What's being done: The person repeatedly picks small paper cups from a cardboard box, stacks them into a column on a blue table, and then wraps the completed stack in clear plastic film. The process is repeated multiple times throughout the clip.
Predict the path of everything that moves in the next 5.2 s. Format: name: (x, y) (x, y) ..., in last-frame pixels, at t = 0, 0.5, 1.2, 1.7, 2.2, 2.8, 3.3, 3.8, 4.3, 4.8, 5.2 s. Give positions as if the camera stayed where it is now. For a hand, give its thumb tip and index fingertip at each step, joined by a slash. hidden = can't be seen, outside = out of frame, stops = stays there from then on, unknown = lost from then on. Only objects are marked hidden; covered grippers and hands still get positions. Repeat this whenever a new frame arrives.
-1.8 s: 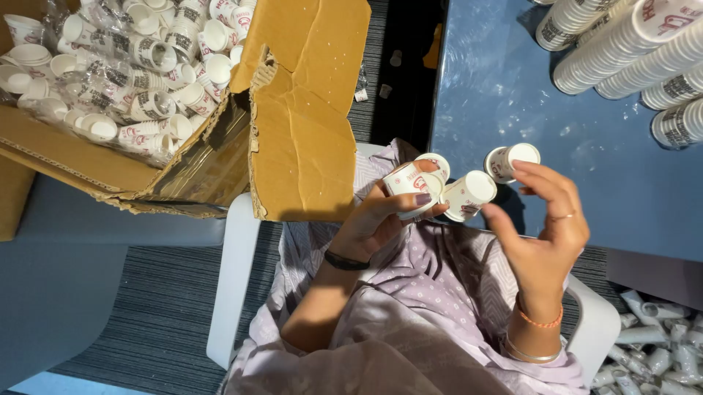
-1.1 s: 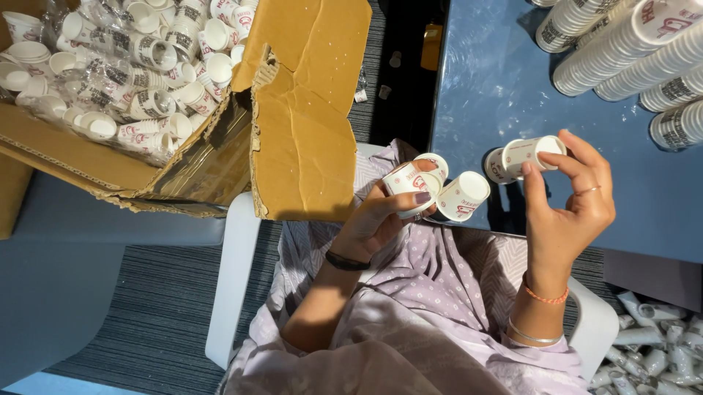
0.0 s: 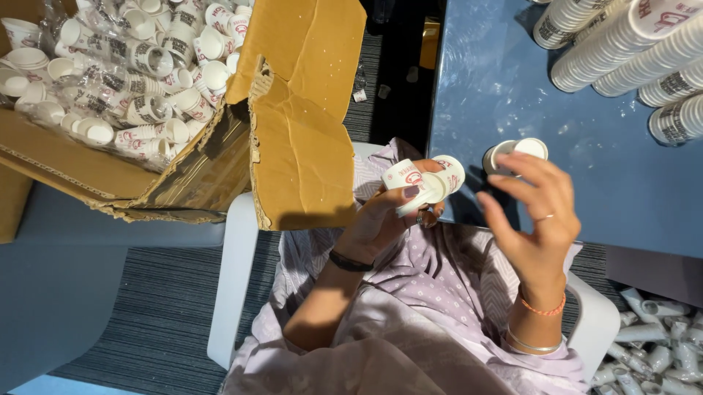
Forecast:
small white paper cup: (446, 173) (463, 180) (550, 159) (524, 153) hidden hidden hidden hidden hidden hidden hidden
small white paper cup: hidden hidden (462, 174) (474, 180) (532, 154) (526, 150) hidden hidden hidden hidden hidden
small white paper cup: (408, 184) (407, 177) (402, 181) (414, 188) (431, 192) (530, 181) (526, 157) hidden hidden hidden hidden
small white paper cup: hidden hidden hidden hidden hidden (451, 209) (483, 186) (526, 156) (540, 152) stops
left hand: (413, 190)/(440, 169) (407, 180)/(436, 168) (406, 183)/(436, 169) (420, 192)/(447, 174) (441, 196)/(445, 185) (468, 236)/(454, 176) (507, 216)/(491, 167) (540, 190)/(529, 110) (323, 247)/(406, 172) (234, 133)/(218, 119) (242, 133)/(230, 133)
right hand: (481, 193)/(497, 180) (465, 201)/(482, 168) (529, 175)/(579, 149) (472, 203)/(513, 162) (526, 164)/(542, 154) (537, 185)/(571, 178) (492, 174)/(563, 141) (495, 182)/(553, 137) (495, 182)/(562, 145) (513, 180)/(574, 142) (516, 177)/(550, 157)

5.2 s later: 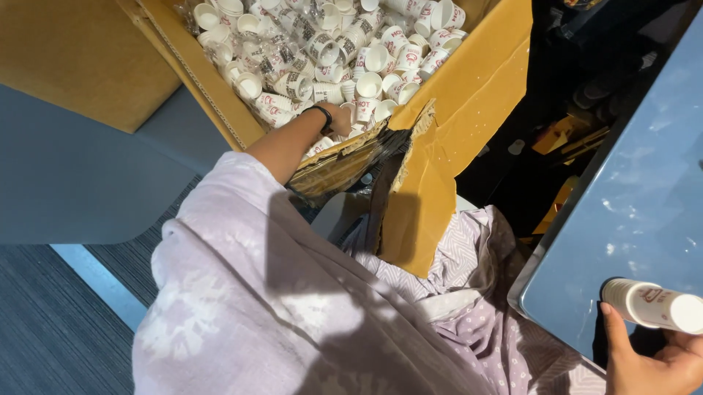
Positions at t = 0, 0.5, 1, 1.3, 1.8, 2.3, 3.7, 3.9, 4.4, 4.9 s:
small white paper cup: hidden hidden hidden hidden hidden (356, 57) (612, 361) outside (632, 295) hidden
small white paper cup: hidden hidden hidden hidden hidden (315, 64) (542, 284) (549, 289) (576, 295) (665, 308)
left hand: (347, 136)/(337, 131) (353, 154)/(345, 113) (351, 151)/(346, 119) (353, 150)/(345, 128) (355, 125)/(344, 118) (359, 32)/(359, 41) (548, 295)/(546, 248) (556, 312)/(528, 245) (573, 304)/(575, 269) (659, 327)/(668, 283)
right hand: (606, 307)/(657, 308) (608, 311)/(650, 312) (608, 307)/(661, 306) (605, 307)/(670, 305) (604, 307)/(664, 308) (593, 308)/(672, 307) (568, 354)/(648, 390) (661, 338)/outside (593, 295)/(695, 305) (589, 291)/(671, 292)

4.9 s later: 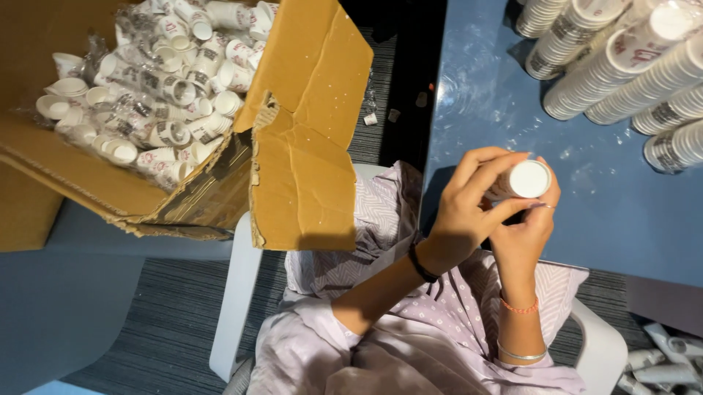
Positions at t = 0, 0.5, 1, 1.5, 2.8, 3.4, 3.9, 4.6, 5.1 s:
small white paper cup: hidden hidden hidden hidden hidden hidden (389, 169) (552, 189) (518, 185)
small white paper cup: hidden hidden hidden hidden hidden hidden hidden (449, 221) (473, 225)
small white paper cup: hidden hidden hidden hidden hidden hidden (434, 221) (444, 255) (452, 255)
small white paper cup: hidden hidden hidden hidden hidden (209, 19) (355, 237) (413, 279) (428, 278)
left hand: (528, 198)/(514, 159) (451, 219)/(442, 162) (267, 42)/(245, 39) (280, 59)/(242, 32) (264, 49)/(261, 49) outside (363, 198)/(381, 180) (424, 242)/(443, 228) (434, 230)/(455, 236)
right hand: (486, 195)/(539, 166) (474, 200)/(543, 167) (486, 194)/(555, 156) (497, 193)/(555, 154) (499, 196)/(559, 163) (493, 194)/(567, 160) (493, 272)/(511, 240) (524, 191)/(581, 190) (464, 249)/(502, 218)

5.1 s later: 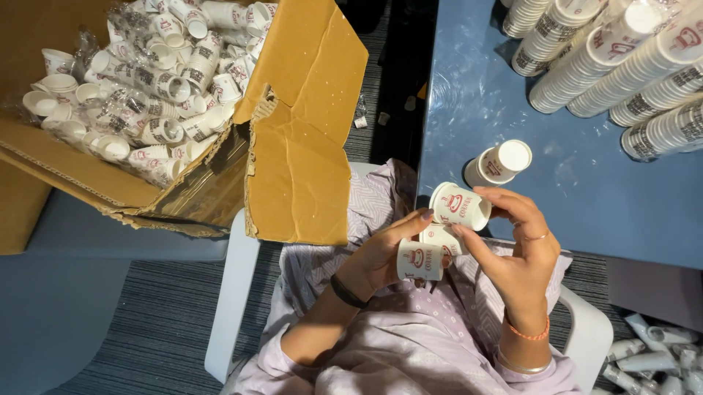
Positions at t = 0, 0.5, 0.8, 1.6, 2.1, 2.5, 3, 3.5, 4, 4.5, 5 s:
small white paper cup: (460, 206) (534, 154) (511, 156) hidden hidden hidden hidden hidden hidden hidden hidden
small white paper cup: hidden (449, 205) (451, 204) (503, 158) (503, 158) (503, 158) (503, 158) hidden hidden hidden hidden
small white paper cup: (442, 238) (443, 236) (444, 237) (441, 226) (449, 220) (472, 213) (534, 150) (512, 156) hidden hidden hidden
small white paper cup: hidden hidden hidden hidden hidden (435, 218) (446, 220) (455, 215) (521, 152) stops
small white paper cup: (420, 260) (417, 259) (419, 259) (421, 257) (426, 258) (424, 258) (421, 259) (426, 260) (420, 236) (437, 235) (495, 149)
left hand: (424, 214)/(444, 220) (419, 215)/(445, 214) (424, 213)/(447, 215) (424, 215)/(442, 206) (424, 217)/(442, 199) (424, 217)/(443, 199) (423, 220)/(442, 204) (426, 218)/(451, 205) (411, 208)/(435, 215) (421, 209)/(445, 207) (497, 167)/(484, 128)
right hand: (453, 228)/(488, 195) (525, 170)/(549, 153) (491, 204)/(517, 183) (512, 192)/(532, 176) (451, 239)/(458, 205) (472, 233)/(487, 213) (539, 154)/(551, 141) (457, 233)/(477, 199) (526, 161)/(551, 151) (449, 230)/(454, 223) (511, 181)/(565, 161)

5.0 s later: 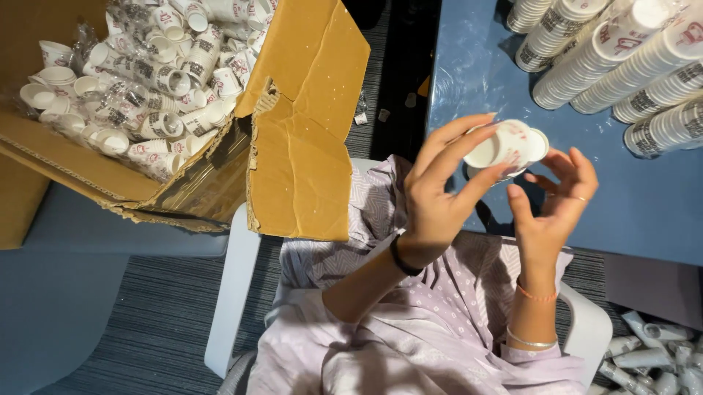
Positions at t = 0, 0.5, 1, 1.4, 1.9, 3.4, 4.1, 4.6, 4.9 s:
small white paper cup: (500, 147) (526, 151) stops
small white paper cup: hidden hidden hidden hidden hidden hidden (259, 27) (478, 229) (517, 218)
small white paper cup: hidden hidden hidden hidden hidden hidden (229, 77) (407, 242) (443, 217)
left hand: (502, 166)/(489, 125) (541, 182)/(533, 124) (223, 79)/(203, 57) (225, 123)/(202, 103) (247, 141)/(233, 100) (249, 95)/(245, 93) (230, 75)/(242, 51) (411, 244)/(443, 233) (469, 236)/(483, 196)
right hand: (515, 180)/(571, 160) (486, 187)/(537, 145) (491, 193)/(535, 166) (493, 191)/(531, 170) (488, 191)/(526, 168) (488, 189)/(525, 170) (485, 203)/(558, 160) (460, 246)/(504, 211) (488, 235)/(541, 207)

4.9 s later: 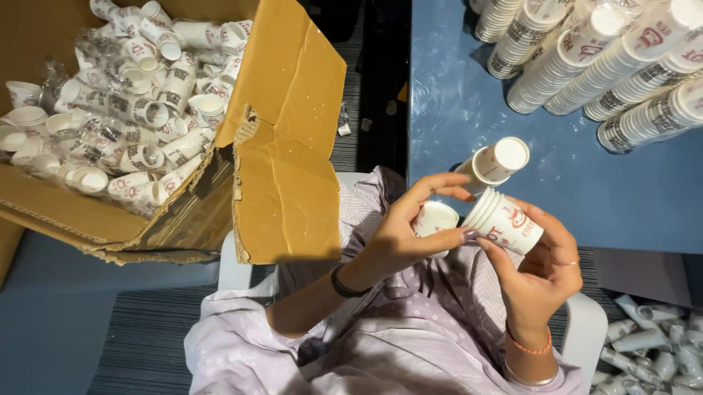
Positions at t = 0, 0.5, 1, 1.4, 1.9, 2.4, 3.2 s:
small white paper cup: (509, 224) (556, 178) (484, 145) (484, 145) hidden hidden hidden
small white paper cup: hidden (463, 196) (469, 210) (542, 150) (500, 149) hidden hidden
small white paper cup: hidden hidden hidden (458, 209) (480, 199) (500, 145) hidden
small white paper cup: hidden hidden hidden hidden (446, 204) (462, 206) (517, 135)
small white paper cup: (435, 225) (414, 222) (438, 252) (431, 253) (448, 256) (440, 252) (487, 159)
left hand: (463, 242)/(473, 201) (439, 229)/(433, 219) (442, 239)/(438, 241) (436, 228)/(435, 234) (450, 226)/(451, 221) (442, 221)/(447, 217) (490, 173)/(456, 124)
right hand: (481, 239)/(531, 207) (547, 206)/(628, 186) (466, 246)/(508, 200) (530, 169)/(577, 134) (470, 232)/(495, 190) (514, 180)/(551, 149) (522, 156)/(569, 109)

